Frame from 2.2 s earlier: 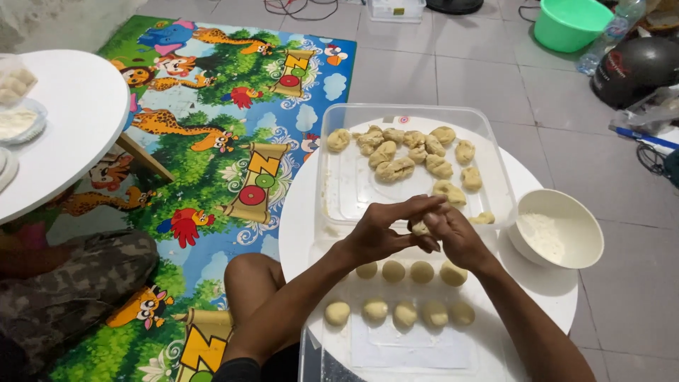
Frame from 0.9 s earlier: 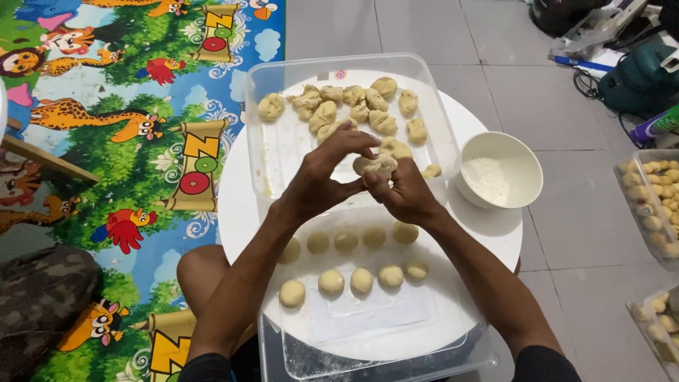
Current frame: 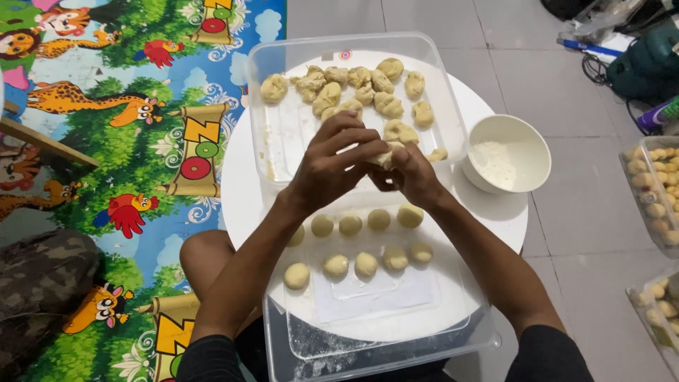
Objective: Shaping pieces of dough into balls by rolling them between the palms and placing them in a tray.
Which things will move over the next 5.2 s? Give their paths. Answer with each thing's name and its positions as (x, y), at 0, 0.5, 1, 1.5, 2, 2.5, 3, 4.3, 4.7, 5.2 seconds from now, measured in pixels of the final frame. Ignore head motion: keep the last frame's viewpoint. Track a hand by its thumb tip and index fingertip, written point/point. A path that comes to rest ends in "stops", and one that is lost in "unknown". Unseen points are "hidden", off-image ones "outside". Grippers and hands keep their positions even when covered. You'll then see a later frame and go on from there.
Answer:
pale yellow dough piece: (386, 157) (381, 146) (374, 131) (389, 141) (371, 155) (369, 154) (379, 157) (373, 145) (320, 120) (339, 119)
left hand: (387, 158)/(387, 148) (385, 172)/(383, 125) (377, 139)/(375, 123) (395, 171)/(384, 112) (386, 171)/(381, 144) (382, 165)/(377, 119) (387, 178)/(391, 133) (383, 158)/(389, 119) (319, 109)/(333, 103) (268, 90)/(290, 118)
right hand: (398, 147)/(367, 162) (387, 145)/(377, 158) (384, 145)/(368, 145) (388, 137)/(392, 170) (393, 142)/(367, 171) (380, 152)/(379, 177) (376, 149)/(384, 176) (383, 142)/(382, 177) (393, 141)/(370, 184) (392, 138)/(373, 178)

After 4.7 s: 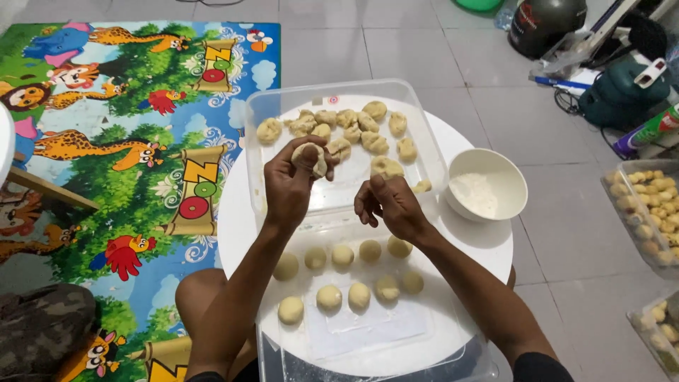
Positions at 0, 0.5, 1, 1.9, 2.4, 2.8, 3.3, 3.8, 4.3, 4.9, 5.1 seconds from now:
pale yellow dough piece: (310, 158) (326, 157) (343, 155) (373, 191) (362, 187) (369, 192) (354, 164) (359, 173) (341, 161) (347, 175) (350, 181)
left hand: (308, 149)/(321, 144) (263, 133)/(283, 157) (333, 142)/(359, 121) (372, 179)/(383, 182) (367, 187)/(372, 184) (377, 200)/(381, 177) (361, 160)/(373, 165) (371, 175)/(380, 165) (337, 151)/(354, 143) (326, 145)/(360, 149) (332, 151)/(360, 145)
right hand: (376, 175)/(358, 215) (376, 173)/(361, 210) (378, 173)/(365, 166) (358, 187)/(358, 180) (352, 214)/(353, 162) (360, 198)/(352, 177) (343, 196)/(360, 144) (354, 178)/(357, 158) (346, 190)/(360, 151) (339, 195)/(346, 156) (342, 194)/(344, 161)

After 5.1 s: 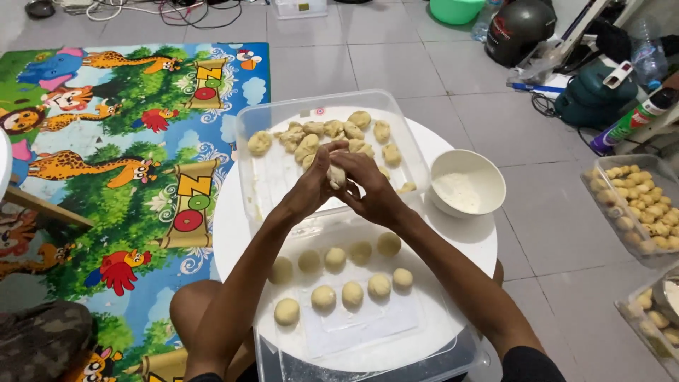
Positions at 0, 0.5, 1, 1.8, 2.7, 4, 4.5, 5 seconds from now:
pale yellow dough piece: (336, 175) (347, 166) (343, 159) (350, 159) (343, 163) (345, 167) (348, 165) (342, 169)
left hand: (318, 147)/(345, 142) (343, 155)/(354, 149) (354, 167)/(347, 151) (350, 162)/(342, 150) (340, 173)/(343, 141) (344, 171)/(341, 149) (349, 176)/(353, 152) (347, 175)/(346, 157)
right hand: (329, 188)/(329, 156) (344, 169)/(341, 156) (344, 175)/(351, 151) (347, 164)/(362, 175) (346, 169)/(347, 167) (335, 184)/(346, 166) (340, 174)/(350, 172) (336, 179)/(351, 170)

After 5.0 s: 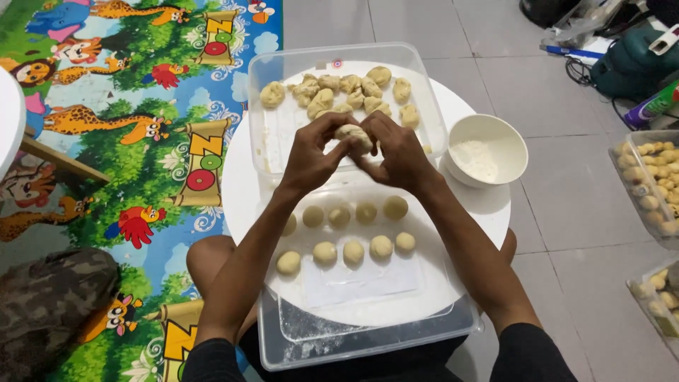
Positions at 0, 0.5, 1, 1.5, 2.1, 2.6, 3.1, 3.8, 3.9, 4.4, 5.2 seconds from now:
pale yellow dough piece: (353, 137) (349, 144) (354, 145) (357, 152) (398, 139) hidden hidden (371, 150) (369, 151) (362, 144) (370, 118)
left hand: (359, 143)/(358, 124) (368, 155)/(346, 106) (369, 160)/(358, 121) (376, 174)/(367, 173) (261, 166)/(267, 170) (242, 255)/(263, 237) (255, 270)/(269, 252) (262, 272)/(273, 250) (261, 272)/(274, 251) (261, 267)/(274, 251) (284, 150)/(279, 126)
right hand: (347, 148)/(363, 138) (339, 163)/(344, 124) (354, 155)/(353, 135) (344, 151)/(344, 131) (404, 103)/(403, 146) (374, 108)/(378, 132) (353, 122)/(364, 144) (356, 126)/(368, 144) (354, 125)/(367, 143) (353, 145)/(344, 145) (372, 113)/(372, 123)

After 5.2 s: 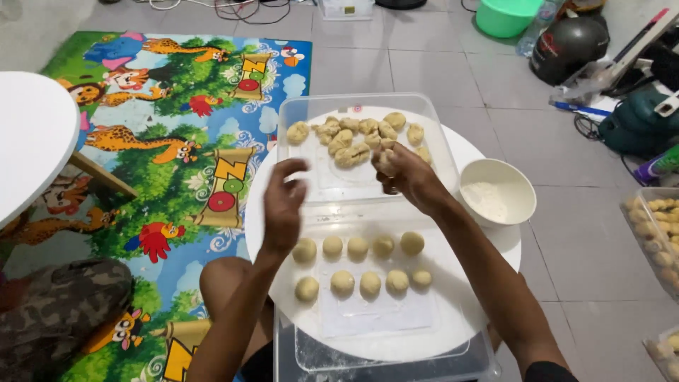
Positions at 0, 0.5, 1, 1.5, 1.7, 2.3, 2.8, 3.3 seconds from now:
pale yellow dough piece: (386, 161) (402, 157) (418, 152) (407, 168) (397, 172) (394, 173) (394, 176) (392, 167)
left hand: (307, 186)/(304, 164) (384, 129)/(392, 117) (386, 141)/(395, 132) (407, 170)/(415, 152) (409, 192)/(415, 148) (400, 180)/(402, 158) (387, 195)/(408, 158) (388, 174)/(395, 152)
right hand: (388, 157)/(388, 166) (394, 154)/(386, 165) (415, 151)/(403, 145) (418, 152)/(402, 190) (424, 151)/(388, 167) (394, 176)/(382, 179) (384, 179)/(380, 192) (411, 163)/(383, 171)

